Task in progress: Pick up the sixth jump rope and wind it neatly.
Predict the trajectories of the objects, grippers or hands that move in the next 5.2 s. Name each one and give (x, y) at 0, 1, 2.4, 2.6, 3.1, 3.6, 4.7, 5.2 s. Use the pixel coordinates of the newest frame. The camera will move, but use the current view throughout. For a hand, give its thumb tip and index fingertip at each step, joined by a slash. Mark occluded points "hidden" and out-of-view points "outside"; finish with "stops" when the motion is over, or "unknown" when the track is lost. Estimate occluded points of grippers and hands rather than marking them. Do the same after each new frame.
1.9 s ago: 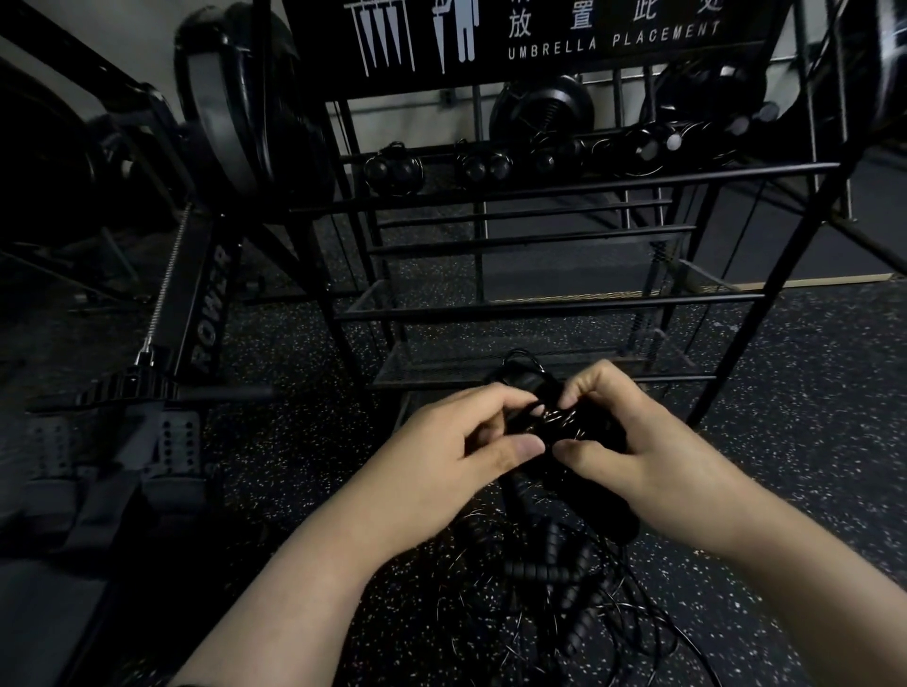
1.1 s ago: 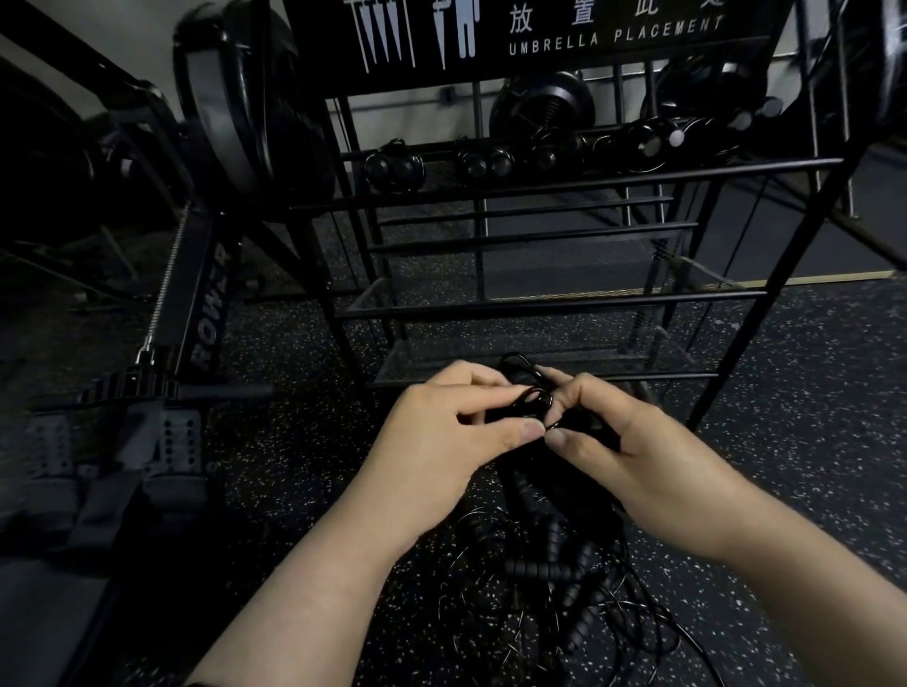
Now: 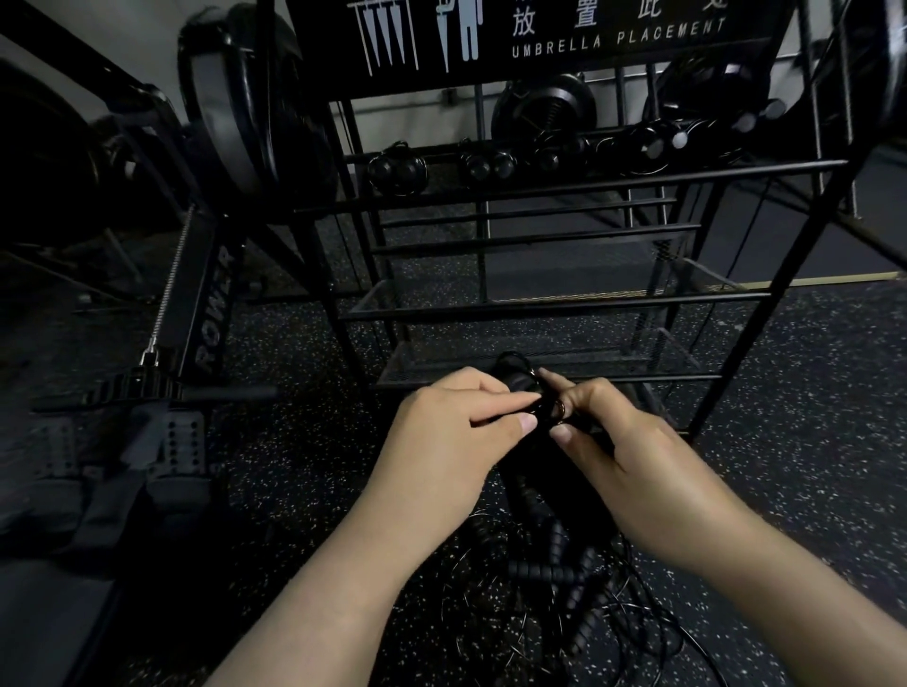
black jump rope with foam handles: (556, 442) (547, 445) (566, 481) (566, 483) (562, 487) (562, 479) (554, 462) (557, 486)
left hand: (529, 415)/(542, 390) (525, 426)/(527, 426) (523, 451)/(536, 453) (525, 455)/(539, 457) (517, 449)/(539, 449) (518, 450)/(537, 448) (521, 433)/(543, 421) (525, 433)/(543, 425)
right hand: (552, 425)/(552, 425) (557, 438)/(559, 434) (554, 445)/(559, 442) (558, 449)/(541, 437) (553, 440)/(542, 443) (551, 432)/(548, 433) (553, 425)/(550, 428) (551, 439)/(560, 443)

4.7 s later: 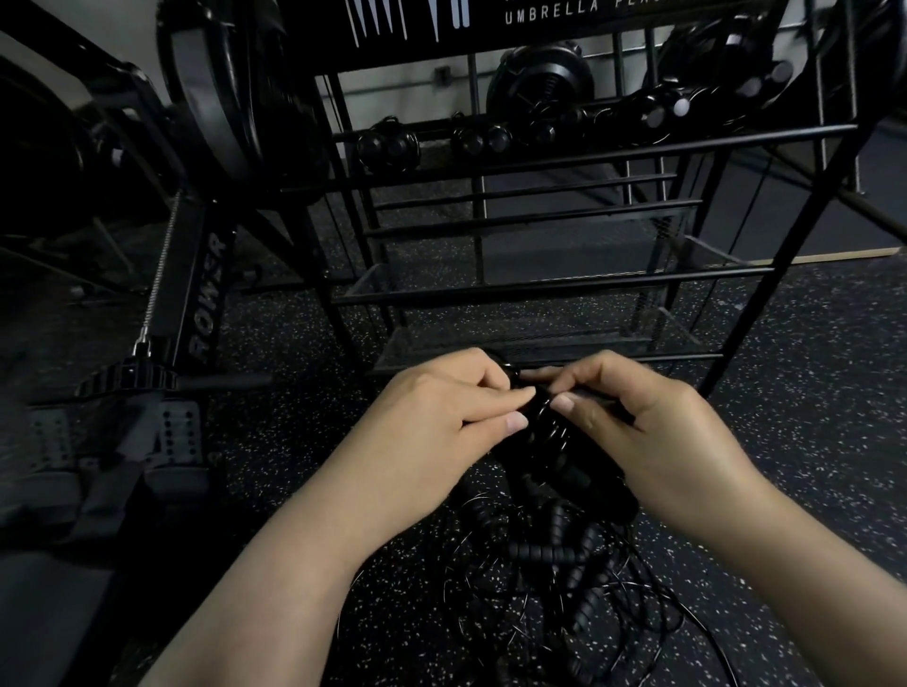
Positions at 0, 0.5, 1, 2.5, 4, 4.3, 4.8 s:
black jump rope with foam handles: (553, 442) (556, 466) (557, 477) (557, 479) (551, 419) (541, 406) (541, 412)
left hand: (518, 413)/(541, 400) (523, 414)/(541, 405) (526, 420)/(545, 406) (538, 434)/(553, 419) (528, 413)/(536, 392) (518, 416)/(535, 403) (516, 407)/(536, 390)
right hand: (551, 404)/(548, 407) (549, 419)/(559, 423) (546, 437)/(550, 435) (555, 444)/(550, 442) (557, 409)/(555, 411) (550, 410)/(543, 386) (534, 417)/(532, 408)

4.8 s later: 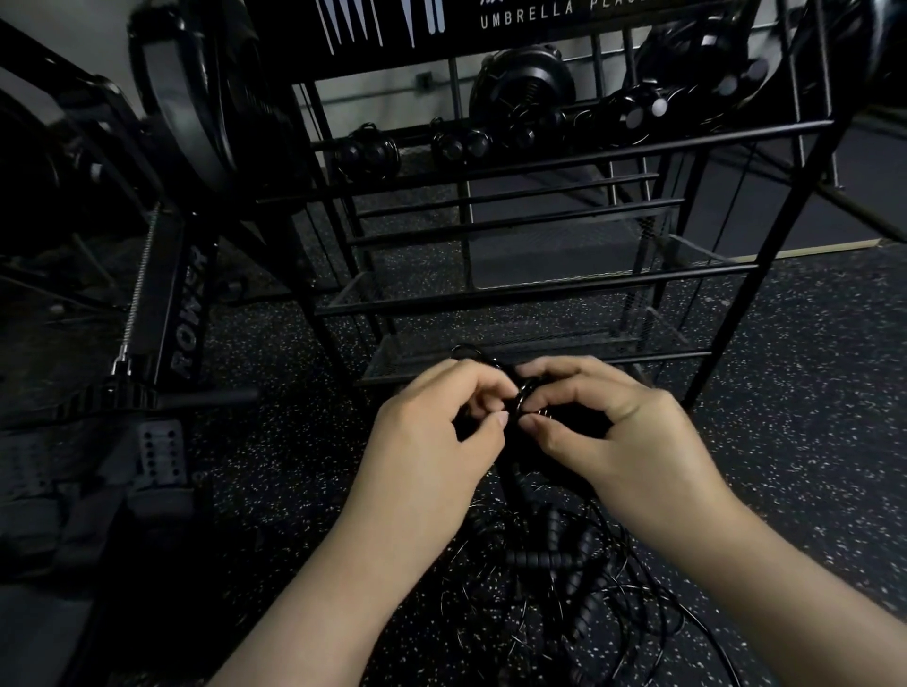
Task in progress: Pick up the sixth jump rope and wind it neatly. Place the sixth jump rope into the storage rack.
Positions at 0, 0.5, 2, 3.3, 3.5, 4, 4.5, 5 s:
black jump rope with foam handles: (527, 422) (524, 422) (534, 509) (496, 408) (481, 400) (388, 317) (369, 268) (371, 268)
left hand: (501, 418)/(521, 400) (501, 421)/(518, 378) (502, 485)/(509, 493) (469, 339)/(481, 358) (450, 332)/(476, 360) (290, 307)/(322, 316) (291, 308)/(308, 310) (298, 307)/(315, 312)
right hand: (521, 427)/(518, 419) (516, 427)/(528, 396) (512, 455)/(510, 465) (534, 389)/(514, 389) (504, 416)/(505, 392) (417, 326)/(412, 324) (374, 257)/(387, 260) (374, 248)/(397, 255)

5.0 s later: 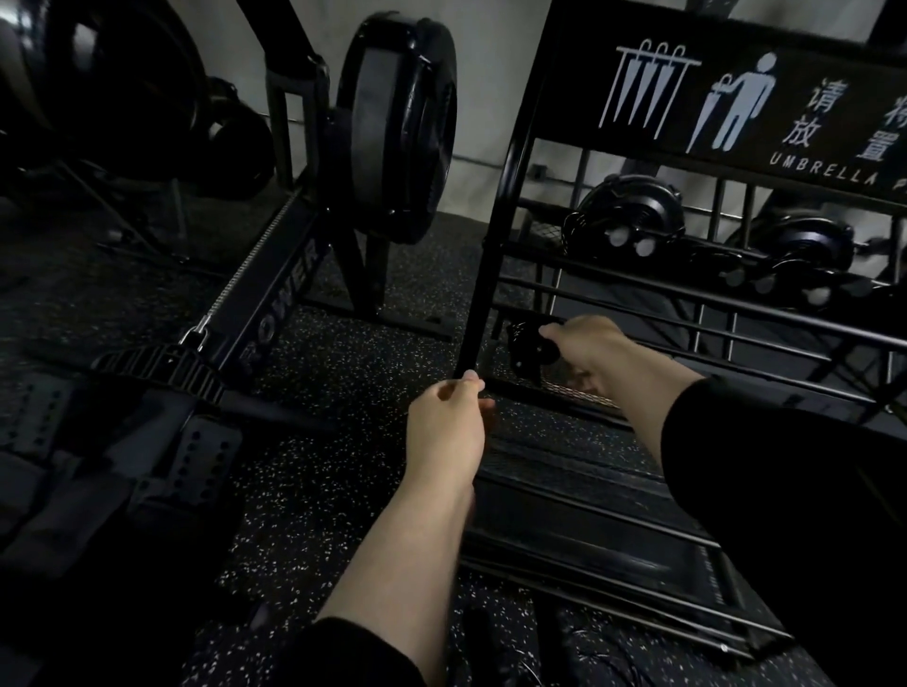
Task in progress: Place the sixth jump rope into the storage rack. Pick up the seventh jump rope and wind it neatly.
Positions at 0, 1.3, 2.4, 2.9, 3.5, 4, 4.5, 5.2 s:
black jump rope with ribbed foam handles: hidden outside (631, 591) (758, 673) outside outside (750, 668) (828, 579)
left hand: (474, 371)/(490, 384) (600, 636)/(583, 664) (629, 672)/outside (764, 567)/(794, 592) outside outside (732, 551)/(793, 572) outside
right hand: (542, 326)/(555, 341) outside (650, 596)/(658, 557) outside outside outside outside (860, 680)/(844, 648)

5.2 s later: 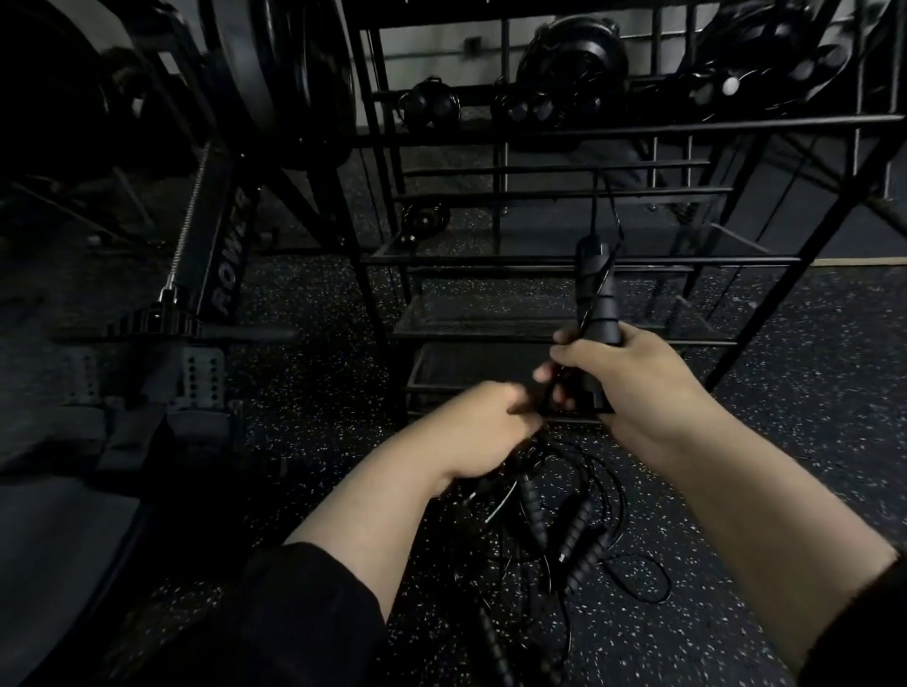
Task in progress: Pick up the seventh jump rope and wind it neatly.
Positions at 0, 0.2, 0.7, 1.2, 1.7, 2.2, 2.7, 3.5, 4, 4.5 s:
black jump rope with ribbed foam handles: (595, 319) (613, 311) (649, 303) (578, 340) (695, 276) (685, 287) (536, 364) (649, 282) (538, 381) (572, 334)
left hand: (537, 419)/(546, 430) (548, 433)/(542, 456) (521, 353)/(527, 382) (505, 315)/(520, 318) (484, 337)/(480, 362) (476, 281)/(490, 290) (484, 301)/(517, 302) (525, 391)/(533, 406) (490, 311)/(519, 325) (503, 395)/(528, 406)
right hand: (550, 353)/(552, 341) (566, 329)/(570, 321) (596, 309)/(600, 305) (544, 377)/(550, 366) (634, 293)/(655, 287) (625, 305)/(648, 297) (495, 401)/(495, 385) (588, 297)/(596, 290) (509, 422)/(505, 400) (532, 369)/(533, 362)

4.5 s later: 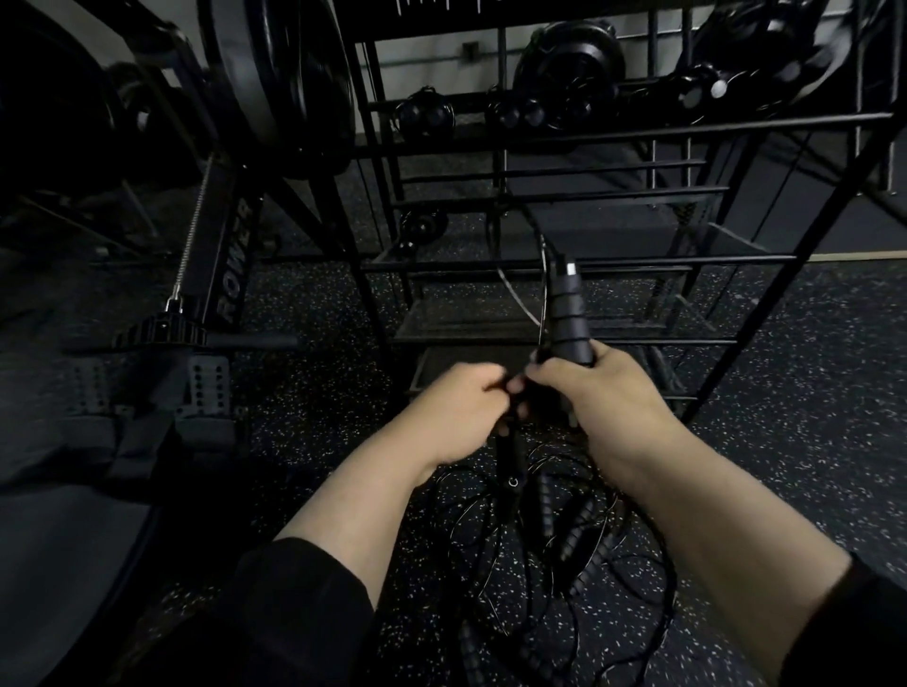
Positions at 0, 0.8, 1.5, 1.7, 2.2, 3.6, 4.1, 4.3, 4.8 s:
black jump rope with ribbed foam handles: (565, 337) (531, 359) (546, 366) (524, 397) (583, 447) (624, 373) (630, 365) (618, 367) (703, 291)
left hand: (500, 398)/(525, 408) (483, 308)/(517, 297) (517, 350)/(511, 378) (495, 337)/(516, 368) (571, 374)/(583, 389) (456, 340)/(490, 352) (500, 317)/(516, 309) (497, 314)/(522, 305) (473, 405)/(490, 411)
right hand: (527, 372)/(527, 365) (504, 400)/(504, 385) (550, 338)/(561, 358) (529, 377)/(527, 403) (577, 436)/(556, 443) (643, 344)/(561, 371) (642, 337)/(551, 359) (632, 343)/(544, 360) (715, 272)/(635, 269)

